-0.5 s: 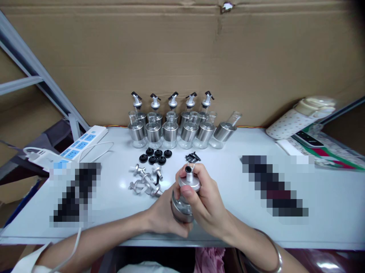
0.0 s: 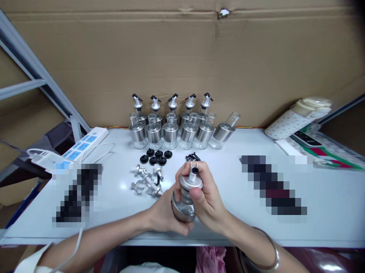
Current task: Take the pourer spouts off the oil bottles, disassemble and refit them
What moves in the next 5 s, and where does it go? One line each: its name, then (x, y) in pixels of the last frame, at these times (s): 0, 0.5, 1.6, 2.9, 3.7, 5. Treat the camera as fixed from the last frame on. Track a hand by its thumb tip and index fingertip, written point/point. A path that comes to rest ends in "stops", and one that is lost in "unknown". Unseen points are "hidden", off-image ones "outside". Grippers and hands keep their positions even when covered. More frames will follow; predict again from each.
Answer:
glass oil bottle with steel sleeve: (184, 205) (185, 204) (220, 122) (216, 121) stops
silver pourer spout: (192, 180) (208, 171) (246, 112) (184, 210) (185, 209) (185, 207)
black pourer lever: (158, 180) (158, 180) (158, 180) (158, 180) (156, 182) (195, 158)
small black nozzle tip: (194, 171) (217, 159) (249, 102) (190, 217) (190, 215) (188, 211)
black ribbed stopper: hidden (201, 180) (243, 117) hidden hidden hidden
left hand: (190, 227)/(187, 205) (192, 227)/(194, 193) (191, 201)/(189, 187) (196, 222)/(183, 217) (196, 221)/(183, 216) (196, 217)/(186, 216)
right hand: (195, 191)/(184, 176) (178, 199)/(195, 171) (226, 115)/(244, 109) (166, 179)/(160, 180) (158, 183)/(159, 184) (205, 155)/(199, 153)

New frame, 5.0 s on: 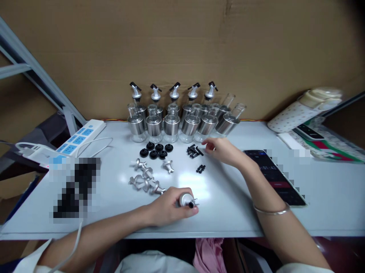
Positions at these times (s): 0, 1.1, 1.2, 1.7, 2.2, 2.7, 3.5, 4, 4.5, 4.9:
silver pourer spout: (187, 201) (182, 189) (180, 183) (182, 185) (181, 181) (183, 182) (179, 176) (178, 175) (176, 159) (179, 163)
small black nozzle tip: (191, 205) (183, 184) (179, 175) (183, 175) (182, 168) (189, 156) (201, 162) (198, 168) hidden hidden
black ribbed stopper: hidden hidden hidden hidden hidden hidden (180, 185) (179, 184) (180, 167) (188, 164)
left hand: (199, 211)/(189, 210) (192, 198)/(183, 208) (188, 187)/(177, 200) (189, 181)/(180, 200) (177, 170)/(189, 185) (190, 185)/(185, 186) (183, 175)/(180, 178) (182, 174)/(181, 178) (176, 157)/(173, 161) (181, 165)/(180, 166)
right hand: (207, 148)/(200, 147) (168, 169)/(159, 169) (175, 160)/(166, 165) (179, 172)/(183, 179) (180, 165)/(183, 172) (186, 152)/(198, 167) (206, 162)/(202, 163) (206, 169)/(199, 171) (187, 171)/(188, 163) (188, 169)/(187, 164)

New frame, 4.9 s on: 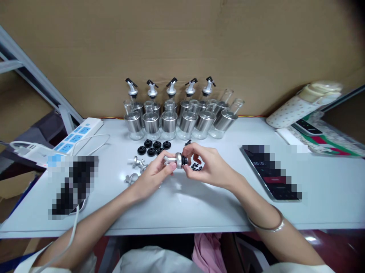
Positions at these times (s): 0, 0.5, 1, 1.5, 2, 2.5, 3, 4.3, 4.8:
silver pourer spout: (176, 160) (177, 165) (175, 161) (172, 162) (171, 162) (149, 144) (162, 166) (162, 173) (162, 173)
black ribbed stopper: (185, 161) (184, 165) (181, 160) (180, 162) (180, 162) (175, 150) (169, 152) stops
glass oil bottle with steel sleeve: (204, 105) (204, 105) (204, 105) (204, 105) (204, 105) (204, 105) (204, 105) (204, 105) (208, 95)
silver pourer spout: (208, 86) (208, 86) (208, 86) (208, 86) (208, 86) (208, 86) (208, 86) (208, 86) (224, 66)
black pourer lever: (210, 80) (210, 80) (210, 80) (210, 80) (210, 80) (210, 80) (210, 80) (210, 80) (228, 56)
left hand: (178, 162)/(177, 163) (174, 168)/(173, 167) (175, 165)/(169, 169) (165, 153)/(158, 173) (167, 154)/(159, 174) (141, 143)/(144, 150) (157, 163)/(160, 168) (193, 218)/(186, 219) (189, 214)/(200, 209)
right hand: (186, 165)/(184, 160) (183, 167)/(190, 170) (177, 155)/(185, 167) (179, 163)/(184, 171) (178, 166)/(178, 167) (178, 153)/(177, 152) (174, 151)/(170, 147) (201, 96)/(210, 81) (214, 75)/(229, 58)

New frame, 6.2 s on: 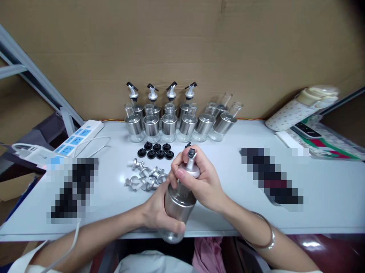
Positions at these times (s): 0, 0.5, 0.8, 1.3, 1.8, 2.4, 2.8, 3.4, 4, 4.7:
glass oil bottle with steel sleeve: (179, 203) (178, 210) (180, 216) (198, 174) (213, 126) (202, 112) stops
silver pourer spout: (191, 167) (193, 151) (212, 149) (236, 133) (240, 112) (220, 112) (219, 125) (164, 165) (159, 164) (167, 178)
black pourer lever: (192, 153) (197, 142) (223, 139) (243, 119) (248, 102) (225, 105) (225, 121) (159, 156) (156, 155) (174, 172)
left hand: (188, 231)/(190, 204) (176, 230)/(193, 217) (183, 249)/(193, 218) (180, 243)/(196, 189) (185, 216)/(200, 194) (186, 208)/(200, 191) (185, 196)/(192, 178) (167, 163)/(170, 159) (161, 161)/(165, 157) (169, 163)/(164, 174)
right hand: (176, 171)/(187, 164) (182, 150)/(189, 152) (197, 144)/(212, 146) (215, 138)/(229, 133) (221, 109)/(233, 106) (205, 111)/(216, 104) (212, 122)/(209, 119) (184, 166)/(179, 168) (191, 172)/(188, 178) (172, 185)/(173, 171)

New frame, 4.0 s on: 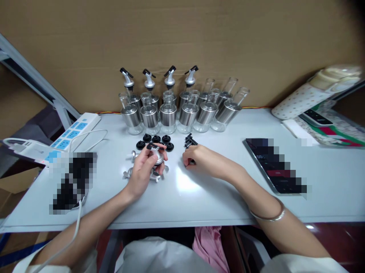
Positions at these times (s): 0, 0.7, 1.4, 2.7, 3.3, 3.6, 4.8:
silver pourer spout: (157, 156) (165, 172) (164, 172) (171, 183) (164, 170) (161, 164) (163, 164)
black pourer lever: (153, 147) (173, 165) (200, 129) (190, 141) hidden hidden hidden
small black nozzle tip: hidden hidden (170, 159) (175, 166) (206, 136) (200, 146) (200, 150)
left hand: (159, 154)/(164, 149) (168, 155)/(163, 167) (167, 157)/(162, 170) (174, 165)/(174, 179) (165, 158)/(163, 169) (162, 153)/(158, 162) (166, 153)/(166, 165)
right hand: (192, 164)/(188, 170) (171, 177)/(172, 163) (193, 133)/(197, 142) (175, 169)/(184, 180) (205, 132)/(206, 145) (200, 149)/(203, 150) (204, 151)/(200, 155)

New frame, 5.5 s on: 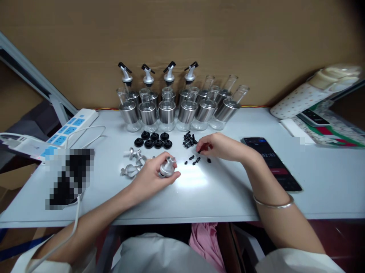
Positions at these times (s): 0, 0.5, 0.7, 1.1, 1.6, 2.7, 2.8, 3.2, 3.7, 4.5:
silver pourer spout: (167, 168) (187, 162) (188, 161) (192, 158) (191, 158) (194, 161) (194, 161) (187, 157) (169, 148) (177, 157)
small black nozzle tip: (209, 160) (205, 159) (203, 159) (202, 158) (203, 155) hidden hidden hidden hidden hidden
left hand: (182, 173)/(173, 169) (175, 168)/(188, 166) (178, 163)/(188, 164) (183, 161)/(192, 161) (183, 161)/(189, 161) (191, 164)/(198, 160) (191, 165)/(197, 161) (194, 165)/(185, 162) (171, 149)/(175, 146) (178, 166)/(168, 159)
right hand: (204, 153)/(198, 154) (208, 159)/(204, 158) (208, 161)/(205, 161) (208, 159)/(201, 158) (211, 157)/(208, 157) (203, 165)/(198, 163) (203, 166)/(197, 164) (193, 164)/(193, 156) (170, 160)/(182, 155) (180, 153)/(186, 161)

